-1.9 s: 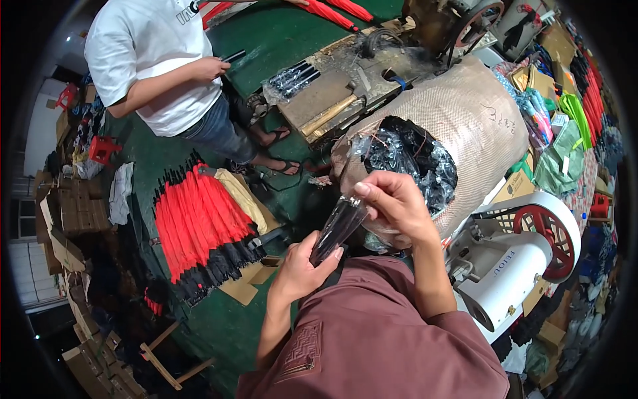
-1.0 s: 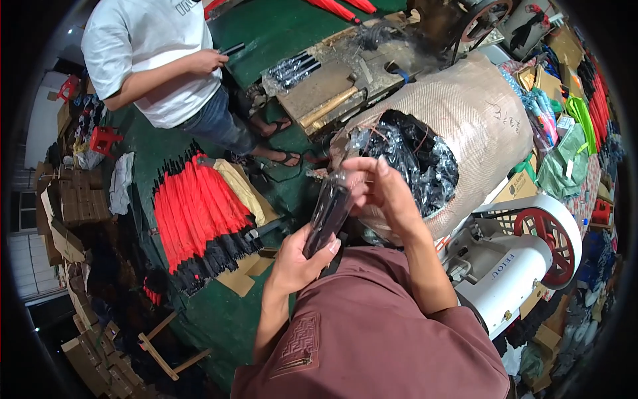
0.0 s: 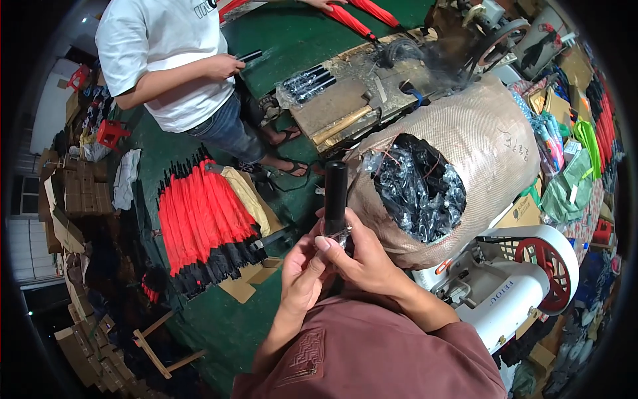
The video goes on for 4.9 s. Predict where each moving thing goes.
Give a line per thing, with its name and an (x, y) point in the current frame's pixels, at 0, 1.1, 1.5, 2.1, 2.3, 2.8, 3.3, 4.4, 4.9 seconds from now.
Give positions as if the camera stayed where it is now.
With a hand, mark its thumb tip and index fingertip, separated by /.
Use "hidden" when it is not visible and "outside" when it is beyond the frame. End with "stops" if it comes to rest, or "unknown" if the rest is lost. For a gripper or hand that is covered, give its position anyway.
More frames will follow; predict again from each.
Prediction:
black umbrella handle in clear plastic sleeve: (336, 201) (299, 133) (332, 102) (326, 99) stops
black umbrella handle in clear plastic sleeve: hidden hidden hidden hidden hidden hidden (417, 183) (377, 243) (354, 243)
left hand: (321, 252)/(327, 234) (283, 201)/(269, 181) (274, 199)/(272, 185) (269, 197)/(271, 186) (278, 200)/(281, 190) (311, 221)/(314, 212) (346, 247)/(347, 235) (360, 255)/(367, 235) (353, 264)/(346, 255)
right hand: (321, 242)/(323, 213) (293, 150)/(299, 156) (327, 106)/(339, 114) (319, 103)/(329, 118) (319, 109)/(332, 118) (360, 162)/(361, 160) (404, 201)/(414, 194) (397, 241)/(392, 228) (424, 193)/(412, 200)

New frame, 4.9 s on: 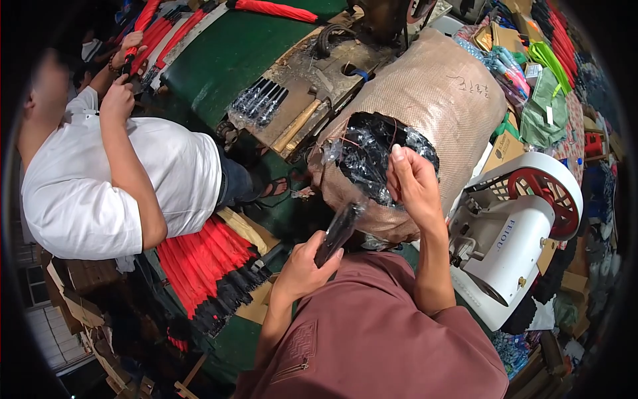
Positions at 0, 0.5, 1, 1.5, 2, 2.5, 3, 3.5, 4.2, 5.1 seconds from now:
black umbrella handle in clear plastic sleeve: (337, 233) (329, 235) (335, 228) (340, 228) (331, 228) (327, 225) (330, 212) (317, 182) (263, 187) (291, 115)
left hand: (342, 254)/(333, 247) (335, 253)/(327, 245) (336, 248)/(327, 236) (342, 244)/(333, 233) (335, 245)/(327, 235) (333, 243)/(324, 235) (338, 239)/(334, 233) (313, 237)/(319, 227) (265, 235)/(250, 223) (260, 218)/(254, 206)
right hand: (384, 162)/(376, 173) (371, 166)/(371, 175) (359, 168)/(357, 176) (367, 165)/(363, 179) (360, 181)/(356, 184) (361, 169)/(353, 173) (329, 195)/(328, 154) (304, 202)/(301, 187) (257, 205)/(255, 197) (281, 122)/(299, 122)

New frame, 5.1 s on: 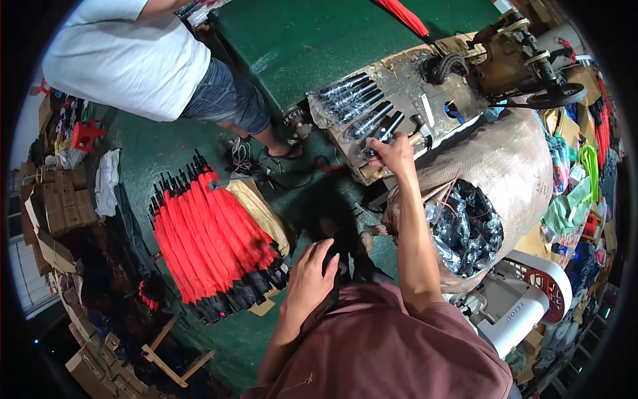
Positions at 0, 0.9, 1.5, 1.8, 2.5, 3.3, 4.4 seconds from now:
black umbrella handle in clear plastic sleeve: hidden hidden hidden hidden (512, 245) (470, 341) (507, 336)
left hand: (336, 257)/(330, 240) (324, 251)/(323, 238) (368, 269)/(370, 256) (401, 278)/(403, 266) (412, 283)/(415, 271) (420, 303)/(415, 288) (423, 325)/(429, 310)
right hand: (371, 139)/(386, 143) (366, 129)/(382, 135) (433, 218)/(434, 209) (449, 227)/(456, 223) (481, 223)/(482, 225) (461, 282)/(450, 280) (438, 299)/(433, 270)

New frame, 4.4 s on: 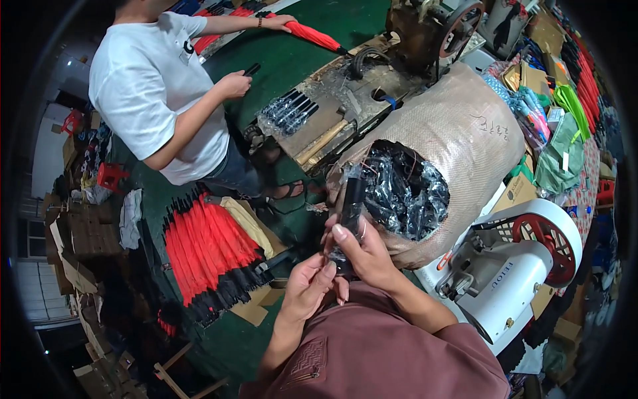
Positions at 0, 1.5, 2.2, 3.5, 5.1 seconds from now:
black umbrella handle in clear plastic sleeve: (350, 214) (255, 179) (308, 126) stops
left hand: (330, 267)/(347, 259) (264, 231)/(248, 216) (259, 230)/(256, 216) (351, 264)/(363, 261) (346, 332)/(369, 292)
right hand: (335, 233)/(331, 208) (262, 211)/(260, 204) (306, 133)/(317, 140) (319, 299)/(317, 298) (341, 332)/(331, 326)

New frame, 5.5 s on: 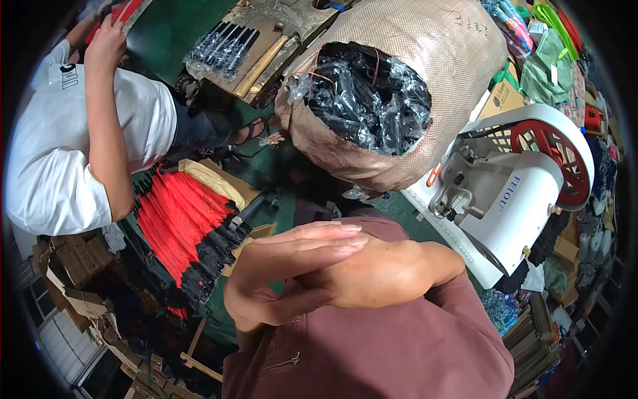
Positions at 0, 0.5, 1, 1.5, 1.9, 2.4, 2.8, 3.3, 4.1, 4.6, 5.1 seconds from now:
black umbrella handle in clear plastic sleeve: hidden hidden hidden hidden hidden hidden (362, 116) (336, 158) (309, 201) (323, 181) (327, 185)
left hand: (333, 301)/(351, 246) (311, 293)/(314, 244) (323, 291)/(339, 242) (329, 271)/(343, 233) (325, 251)/(335, 225) (313, 219)/(313, 195) (326, 209)/(324, 188) (324, 188)/(301, 144) (325, 226)/(326, 207) (331, 214)/(333, 197) (337, 221)/(339, 197)
right hand: (319, 296)/(310, 293) (312, 283)/(309, 277) (318, 288)/(312, 284) (318, 270)/(306, 266) (325, 259)/(314, 249) (350, 133)/(358, 121) (350, 131)/(360, 117) (353, 146)/(356, 129) (330, 155)/(323, 158) (352, 113)/(348, 122) (360, 116)/(358, 127)

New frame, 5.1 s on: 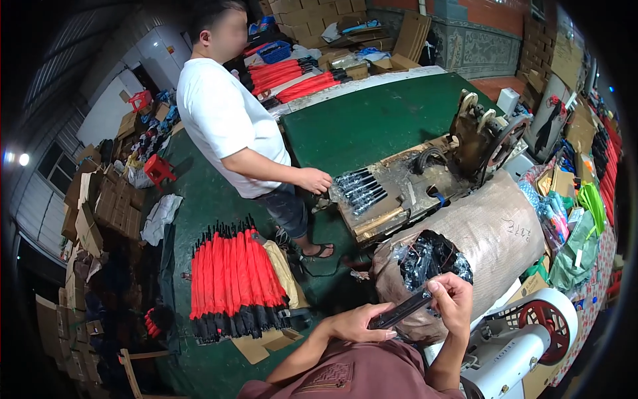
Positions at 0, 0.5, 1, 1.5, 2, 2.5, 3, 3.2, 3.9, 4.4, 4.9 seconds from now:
black umbrella handle in clear plastic sleeve: (401, 310) (401, 300) (399, 291) (379, 261) (348, 253) (370, 199) (372, 197) (371, 197) (370, 204) stops
left hand: (393, 333)/(398, 323) (394, 326)/(396, 316) (375, 315)/(389, 311) (353, 291)/(360, 286) (327, 275)/(322, 263) (316, 276)/(313, 263) (314, 271)/(313, 262) (314, 271)/(314, 263) (324, 269)/(324, 264) (349, 293)/(350, 283) (367, 295)/(367, 285)
right hand: (433, 281)/(428, 287) (429, 278)/(432, 257) (402, 280)/(403, 257) (361, 285)/(364, 267) (339, 265)/(341, 269) (359, 197)/(375, 201) (363, 189)/(381, 197) (365, 189)/(383, 197) (406, 248)/(408, 247) (423, 256)/(427, 250) (436, 268)/(442, 263)

